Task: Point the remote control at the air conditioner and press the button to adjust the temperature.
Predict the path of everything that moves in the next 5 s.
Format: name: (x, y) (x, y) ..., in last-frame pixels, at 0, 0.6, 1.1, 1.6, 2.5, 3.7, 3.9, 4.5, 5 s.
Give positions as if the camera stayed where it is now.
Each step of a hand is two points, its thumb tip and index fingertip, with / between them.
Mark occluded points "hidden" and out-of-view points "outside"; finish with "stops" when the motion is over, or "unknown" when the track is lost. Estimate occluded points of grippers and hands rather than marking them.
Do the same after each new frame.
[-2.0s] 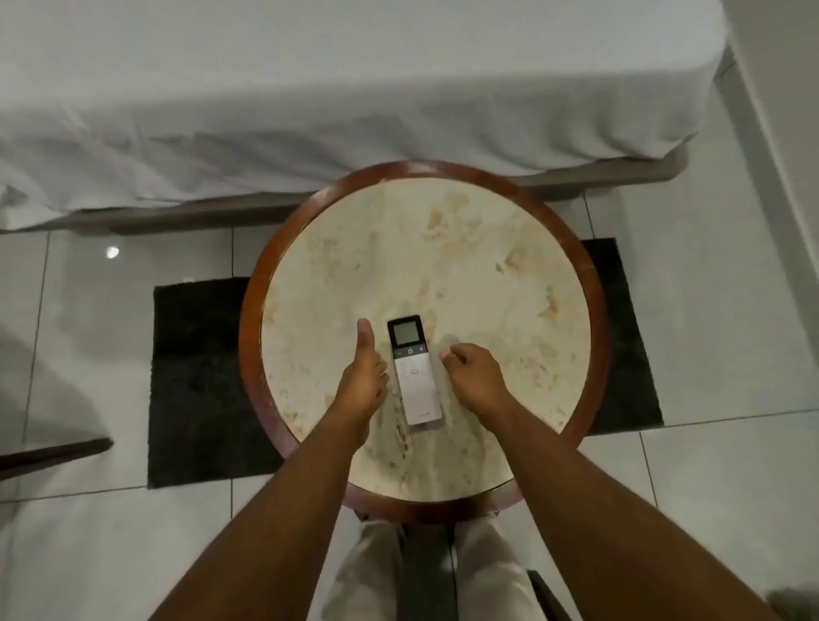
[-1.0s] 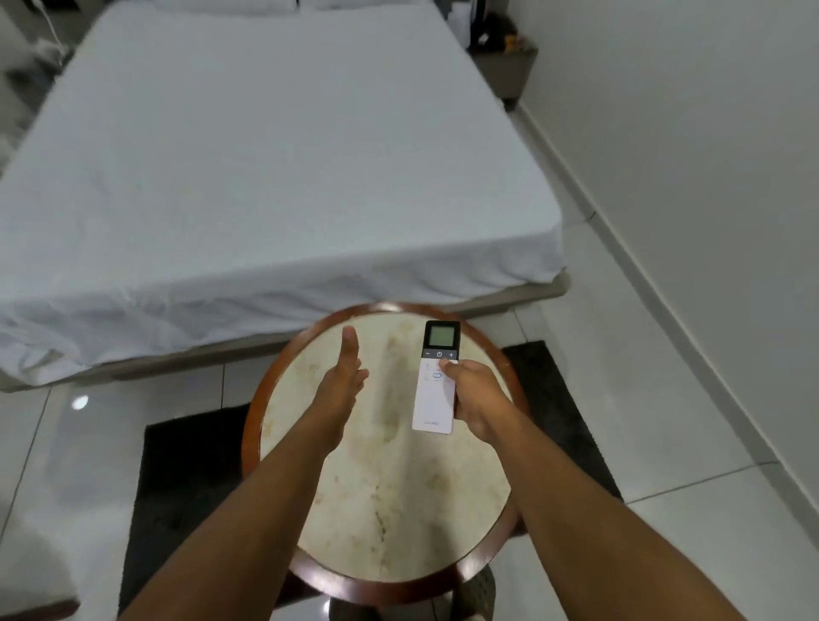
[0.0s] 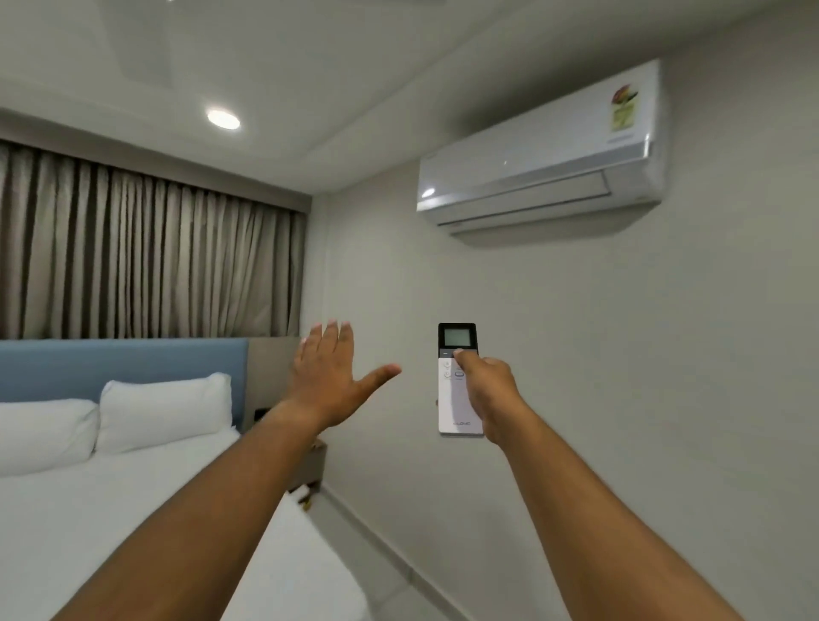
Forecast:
white air conditioner remote control: (459, 379) (549, 284) (550, 279) (551, 294) (554, 308) (554, 306) (553, 305) (551, 304) (557, 299)
left hand: (395, 366)/(344, 318) (473, 297)/(424, 229) (484, 283)/(431, 218) (483, 295)/(430, 227) (484, 305)/(437, 234) (486, 309)/(435, 237) (485, 307)/(434, 234) (488, 306)/(433, 234) (492, 301)/(436, 228)
right hand: (457, 354)/(454, 371) (552, 259)/(551, 277) (556, 254)/(554, 276) (552, 265)/(545, 284) (543, 287)/(542, 292) (553, 298)/(543, 296) (552, 295)/(542, 294) (551, 293)/(540, 292) (557, 287)/(546, 287)

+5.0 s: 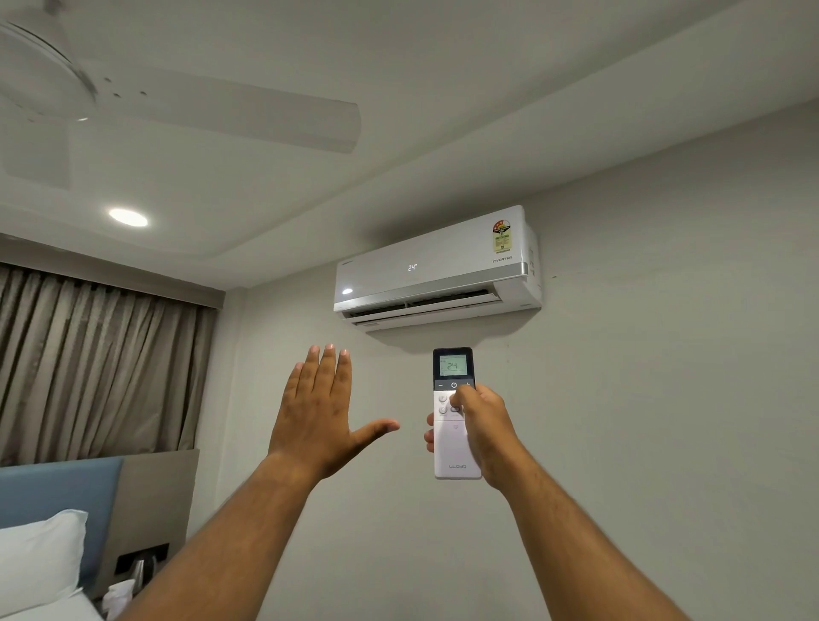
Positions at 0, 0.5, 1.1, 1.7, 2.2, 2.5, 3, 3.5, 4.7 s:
white air conditioner remote control: (456, 412) (459, 411) (458, 411) (461, 409) (462, 405) (462, 405) (464, 407) (466, 406) (464, 396)
left hand: (393, 421)/(339, 346) (391, 422)/(338, 345) (389, 420)/(335, 345) (391, 418)/(336, 344) (390, 412)/(331, 339) (393, 413)/(332, 340) (394, 413)/(334, 341) (393, 412)/(333, 339) (385, 409)/(324, 334)
right hand: (455, 400)/(445, 400) (457, 398)/(447, 396) (456, 395)/(448, 395) (460, 394)/(451, 394) (460, 392)/(451, 392) (461, 389)/(453, 389) (463, 393)/(455, 394) (463, 391)/(455, 391) (460, 382)/(454, 384)

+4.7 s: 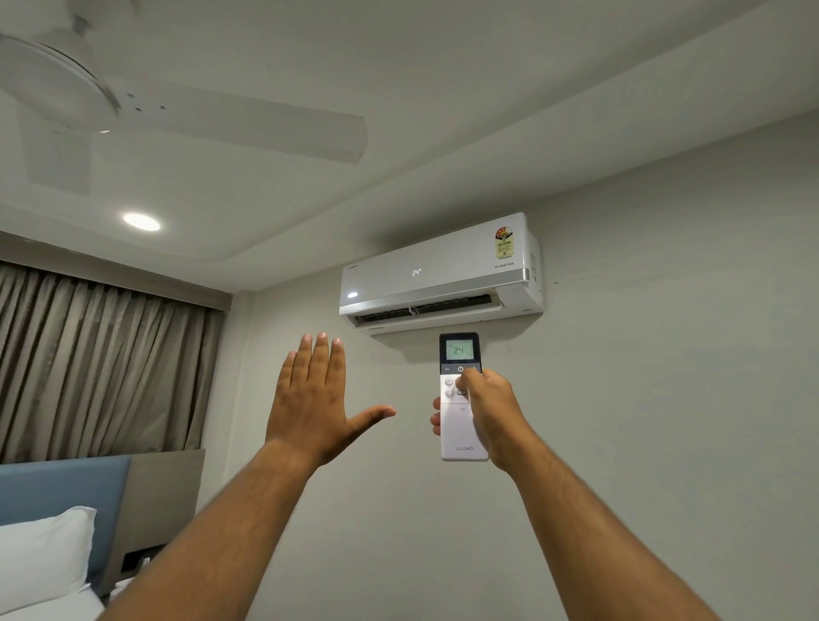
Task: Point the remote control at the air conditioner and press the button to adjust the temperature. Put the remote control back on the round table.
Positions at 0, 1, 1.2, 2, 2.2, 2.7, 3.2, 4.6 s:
white air conditioner remote control: (462, 396) (459, 404) (461, 406) (445, 408) (424, 406) (256, 456) outside hidden
left hand: (387, 407)/(331, 336) (391, 408)/(336, 338) (392, 411)/(336, 340) (371, 369)/(322, 349) (339, 364)/(315, 358) (225, 447)/(235, 444) outside unknown
right hand: (459, 383)/(453, 384) (457, 394)/(451, 395) (459, 397)/(450, 396) (459, 394)/(442, 401) (435, 397)/(421, 404) (278, 436)/(254, 445) outside unknown

